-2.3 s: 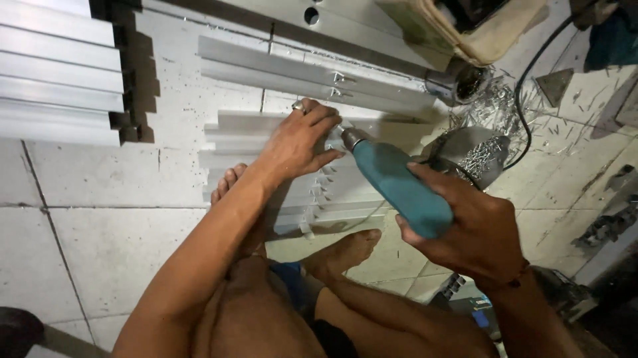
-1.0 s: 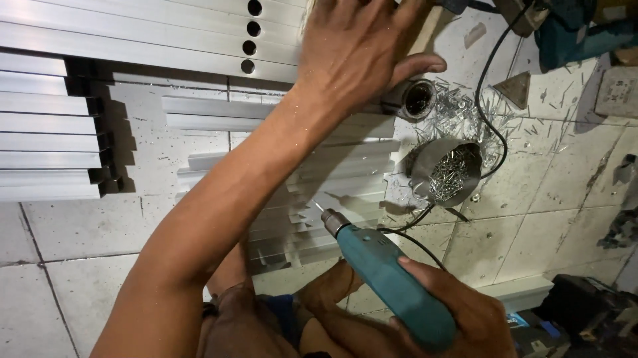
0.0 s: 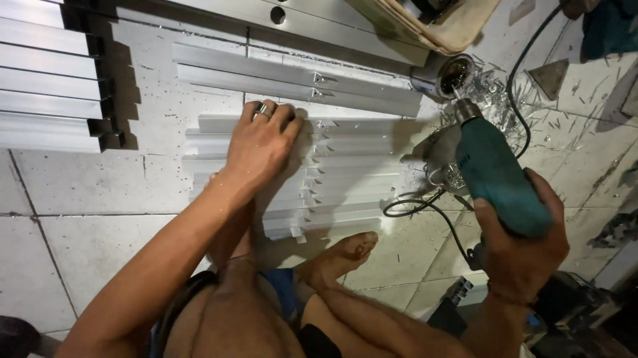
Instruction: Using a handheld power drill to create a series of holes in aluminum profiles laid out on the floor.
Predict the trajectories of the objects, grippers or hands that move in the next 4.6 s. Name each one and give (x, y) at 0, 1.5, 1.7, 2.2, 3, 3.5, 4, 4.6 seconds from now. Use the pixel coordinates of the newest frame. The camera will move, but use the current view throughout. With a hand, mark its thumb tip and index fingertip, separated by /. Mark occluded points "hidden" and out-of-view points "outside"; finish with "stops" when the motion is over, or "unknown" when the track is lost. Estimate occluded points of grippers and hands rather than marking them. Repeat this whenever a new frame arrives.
teal power drill: (496, 171) (371, 199) (366, 195) (366, 195) (352, 190) (335, 195) (335, 194) (341, 189)
aluminum profile with small bracket: (309, 126) (288, 107) stops
aluminum profile with small bracket: (307, 139) (276, 135) (273, 134) (271, 135) (274, 136) (276, 133) (275, 129) (280, 124)
right hand: (485, 207)/(530, 175) (378, 237)/(383, 180) (373, 234)/(378, 177) (373, 233)/(378, 177) (366, 233)/(356, 170) (353, 239)/(327, 176) (360, 238)/(328, 179) (379, 218)/(335, 172)

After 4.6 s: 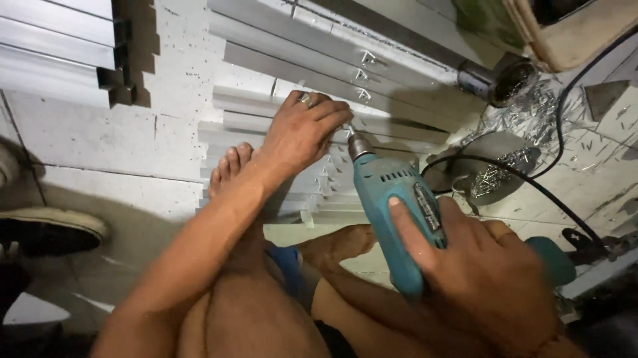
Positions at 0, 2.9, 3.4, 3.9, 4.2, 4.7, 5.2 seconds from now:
teal power drill: (399, 214) (426, 301) (434, 290) (422, 257) (415, 244) (409, 235) (414, 237)
aluminum profile with small bracket: (332, 120) (328, 103) (345, 110) (317, 109) stops
aluminum profile with small bracket: (317, 144) (317, 144) (317, 144) (330, 131) (329, 133) (330, 130) (322, 119)
right hand: (435, 252)/(399, 197) (456, 346)/(448, 296) (459, 338)/(448, 293) (424, 303)/(445, 247) (415, 285)/(434, 232) (408, 273)/(427, 225) (411, 277)/(434, 226)

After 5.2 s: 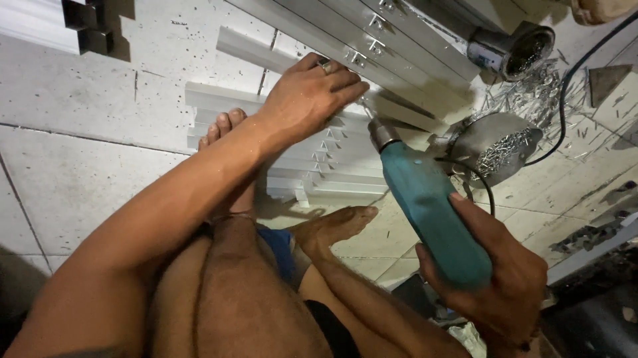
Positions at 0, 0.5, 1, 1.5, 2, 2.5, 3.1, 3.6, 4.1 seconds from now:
teal power drill: (433, 211) (426, 206) (428, 202) (447, 189) (454, 185) (460, 189) (458, 194) (447, 194) (455, 224)
aluminum profile with small bracket: (331, 82) (335, 89) (334, 87) (332, 87) (337, 88) (337, 90) (337, 92) (339, 91) (352, 85)
left hand: (344, 98)/(364, 83) (353, 96)/(358, 88) (348, 98)/(360, 87) (346, 95)/(361, 85) (346, 96)/(363, 84) (350, 97)/(366, 86) (354, 95)/(365, 87) (349, 101)/(365, 90) (359, 94)/(385, 72)
right hand: (423, 255)/(460, 199) (418, 249)/(450, 192) (418, 248)/(451, 190) (461, 263)/(465, 158) (462, 249)/(471, 152) (469, 241)/(479, 155) (471, 249)/(480, 159) (460, 252)/(469, 165) (468, 296)/(486, 207)

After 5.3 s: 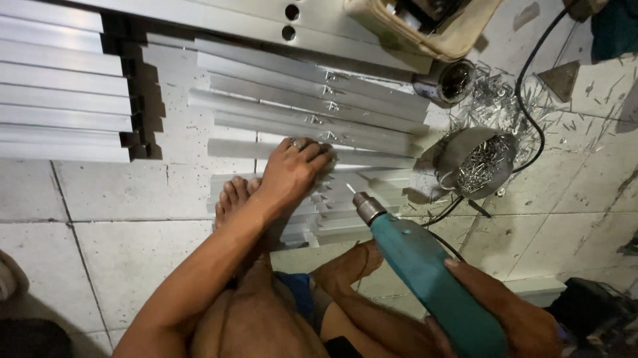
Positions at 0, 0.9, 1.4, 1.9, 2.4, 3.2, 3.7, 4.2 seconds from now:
teal power drill: (431, 278) (369, 235) (393, 258) (431, 262) (425, 258) (391, 247) (394, 249) (391, 241)
aluminum profile with small bracket: (311, 156) (304, 160) (301, 165) (305, 172) (313, 169) (306, 172) (303, 171) (299, 163)
left hand: (327, 165)/(331, 150) (308, 167)/(311, 156) (312, 164)/(310, 158) (314, 172)/(313, 162) (316, 173)/(316, 161) (311, 175)/(316, 164) (309, 171)/(312, 164) (308, 167)/(314, 155)
right hand: (437, 331)/(446, 265) (379, 271)/(379, 222) (418, 285)/(400, 254) (465, 285)/(421, 278) (438, 302)/(429, 248) (400, 292)/(403, 234) (411, 301)/(403, 236) (407, 289)/(403, 227)

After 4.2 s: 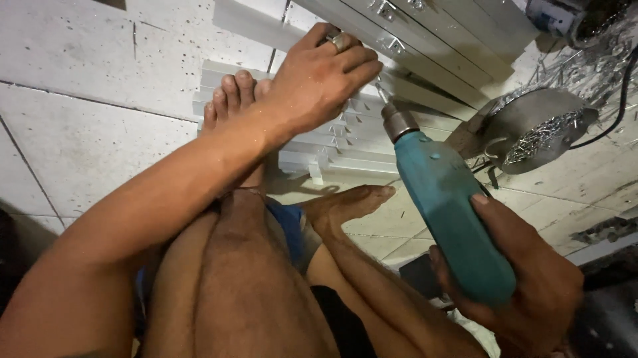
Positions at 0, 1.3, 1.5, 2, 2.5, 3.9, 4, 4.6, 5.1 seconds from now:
teal power drill: (451, 211) (452, 196) (447, 195) (446, 243) (406, 256) (458, 206) (457, 205) (454, 206) (434, 215)
aluminum profile with small bracket: (349, 65) (348, 58) (346, 58) (353, 56) (353, 56) (365, 70) (363, 70) (360, 70) (369, 70)
left hand: (360, 75)/(378, 59) (360, 75)/(377, 59) (363, 76)/(378, 59) (376, 123)/(398, 109) (361, 161)/(364, 143) (377, 74)/(385, 59) (375, 75)/(384, 61) (371, 82)/(387, 66) (375, 82)/(393, 66)
right hand: (448, 271)/(484, 200) (448, 255)/(483, 181) (443, 262)/(480, 177) (476, 303)/(464, 229) (457, 308)/(431, 247) (448, 255)/(491, 198) (448, 254)/(490, 197) (445, 251)/(488, 196) (463, 252)/(457, 207)

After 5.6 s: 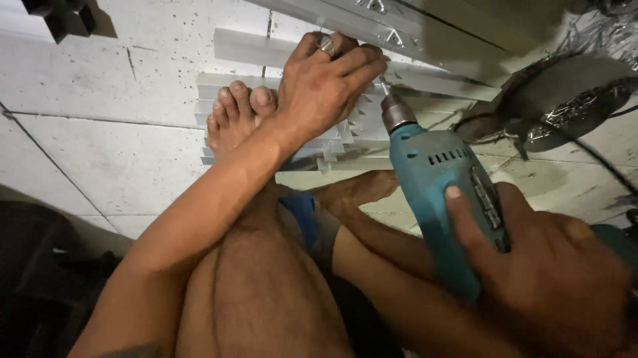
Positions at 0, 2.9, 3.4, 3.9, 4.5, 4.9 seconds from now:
teal power drill: (446, 201) hidden (463, 214) (463, 208) (449, 208) (448, 208)
aluminum profile with small bracket: (357, 68) (365, 29) stops
aluminum profile with small bracket: (337, 93) (356, 73) (363, 76) (363, 73) (357, 76) (354, 45)
left hand: (371, 73)/(381, 58) (376, 76)/(378, 65) (363, 84)/(380, 66) (362, 84)/(376, 65) (362, 80)/(374, 64) (381, 92)/(405, 70)

